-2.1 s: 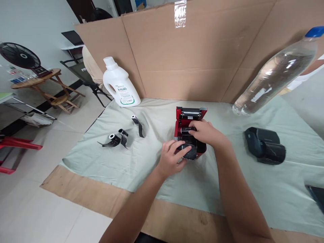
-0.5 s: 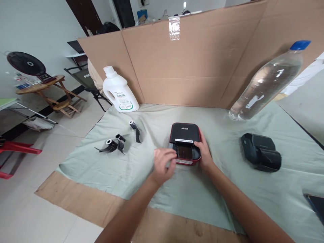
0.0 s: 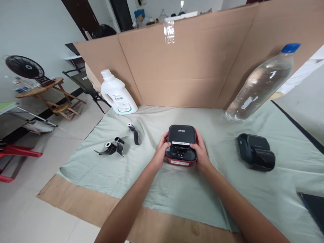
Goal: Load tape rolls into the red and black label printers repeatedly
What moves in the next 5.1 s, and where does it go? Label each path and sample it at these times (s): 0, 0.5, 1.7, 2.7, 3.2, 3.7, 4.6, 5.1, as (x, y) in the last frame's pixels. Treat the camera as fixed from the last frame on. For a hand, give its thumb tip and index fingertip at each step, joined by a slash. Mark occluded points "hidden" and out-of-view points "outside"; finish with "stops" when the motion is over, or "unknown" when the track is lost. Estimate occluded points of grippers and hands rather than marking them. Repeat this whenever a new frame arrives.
red and black label printer: (182, 145) (181, 145) (182, 145) (182, 145) (182, 146) (182, 145) (130, 119) (125, 118)
black tape roll with white core: (132, 128) (132, 128) (132, 128) (132, 128) (132, 132) (130, 155) stops
left hand: (171, 144)/(170, 132) (169, 139)/(170, 132) (170, 143)/(172, 130) (171, 140)/(172, 130) (127, 129)/(133, 125) (122, 154)/(135, 148) (118, 120)/(121, 110) (115, 120)/(118, 113)
right hand: (190, 144)/(193, 129) (193, 142)/(193, 130) (192, 143)/(193, 131) (194, 142)/(193, 131) (198, 143)/(194, 131) (198, 142)/(194, 131) (133, 130)/(141, 112) (125, 126)/(131, 112)

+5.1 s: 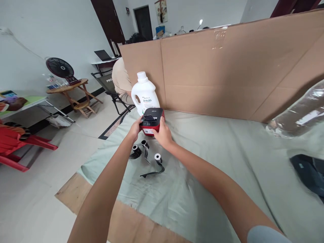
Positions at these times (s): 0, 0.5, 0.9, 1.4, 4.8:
black label printer: (309, 174) (309, 174) (313, 177) (219, 154) (226, 177)
left hand: (142, 122)/(144, 116) (140, 122)/(140, 114) (184, 185)/(194, 180) (198, 171)/(206, 157) outside
right hand: (153, 130)/(160, 116) (169, 138)/(175, 125) (311, 179)/outside (218, 165)/(237, 148) unknown

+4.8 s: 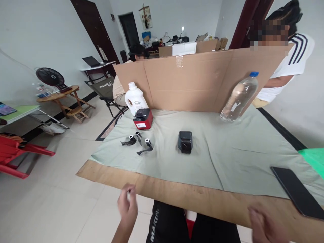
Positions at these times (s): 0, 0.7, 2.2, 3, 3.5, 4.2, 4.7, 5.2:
black label printer: (185, 142) (185, 142) (185, 141) (185, 141) (185, 140) (185, 138) (185, 139) (184, 133)
black tape roll with white core: hidden hidden hidden hidden hidden (186, 136) (174, 119) (150, 131)
left hand: (135, 185)/(137, 186) (175, 140)/(179, 137) (176, 140)/(179, 137) (175, 139)/(180, 136) (176, 138)/(176, 128) (179, 137)/(180, 131) (180, 137)/(182, 135) (180, 138)/(179, 131)

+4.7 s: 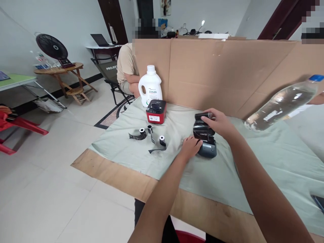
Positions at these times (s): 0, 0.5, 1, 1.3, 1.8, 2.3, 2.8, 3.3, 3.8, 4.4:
black label printer: (207, 144) (207, 137) (207, 140) (207, 139) (207, 147) (208, 143) (208, 141) (207, 147) (206, 146) (214, 142)
black tape roll with white core: (162, 142) (162, 142) (162, 142) (163, 143) (201, 136) (206, 139) (208, 143) hidden hidden hidden
black tape roll with white core: (202, 119) (165, 128) stops
left hand: (201, 141)/(203, 139) (202, 142)/(199, 133) (202, 141)/(200, 133) (202, 141)/(201, 133) (202, 143)/(202, 139) (204, 146)/(204, 145) (204, 151)/(211, 150) (200, 158)/(208, 157) (202, 158)/(209, 156) (209, 164)/(217, 154)
right hand: (201, 118)/(202, 116) (163, 128)/(162, 125) (151, 128)/(153, 127) (162, 143)/(161, 141) (199, 141)/(196, 135) (212, 140)/(204, 135) (214, 129)/(214, 124) (212, 143)/(213, 145) (207, 141)/(210, 136) (207, 140)/(219, 132)

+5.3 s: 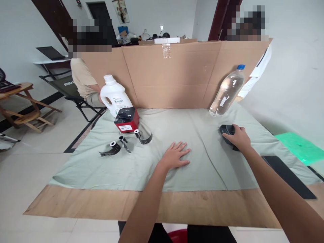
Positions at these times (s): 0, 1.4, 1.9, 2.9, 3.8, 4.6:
red and black label printer: (127, 119) (148, 112) (180, 139) (181, 138) (182, 139) (182, 135)
black tape roll with white core: hidden hidden hidden hidden (182, 138) (180, 132)
left hand: (189, 163)/(190, 150) (143, 120)/(142, 117) (173, 144)/(170, 139) (174, 146)/(174, 143) (171, 145)/(175, 141) (170, 144)/(175, 141)
right hand: (223, 133)/(232, 125) (150, 123)/(156, 106) (185, 149)/(193, 133) (184, 149)/(193, 134) (186, 148)/(191, 134) (181, 137)/(180, 137)

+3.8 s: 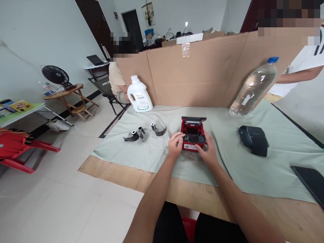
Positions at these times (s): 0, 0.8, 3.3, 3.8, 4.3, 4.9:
red and black label printer: (193, 134) (190, 131) hidden (191, 128) (192, 129) (192, 131)
black tape roll with white core: (192, 133) (192, 128) (147, 127) stops
black tape roll with white core: (154, 128) (154, 128) (188, 120) (191, 134) (192, 135) (193, 136)
right hand: (196, 143)/(203, 130) (192, 132)/(192, 132) (184, 118)/(181, 120) (192, 127)/(190, 128) (195, 121)/(195, 126) (201, 115)/(200, 115)

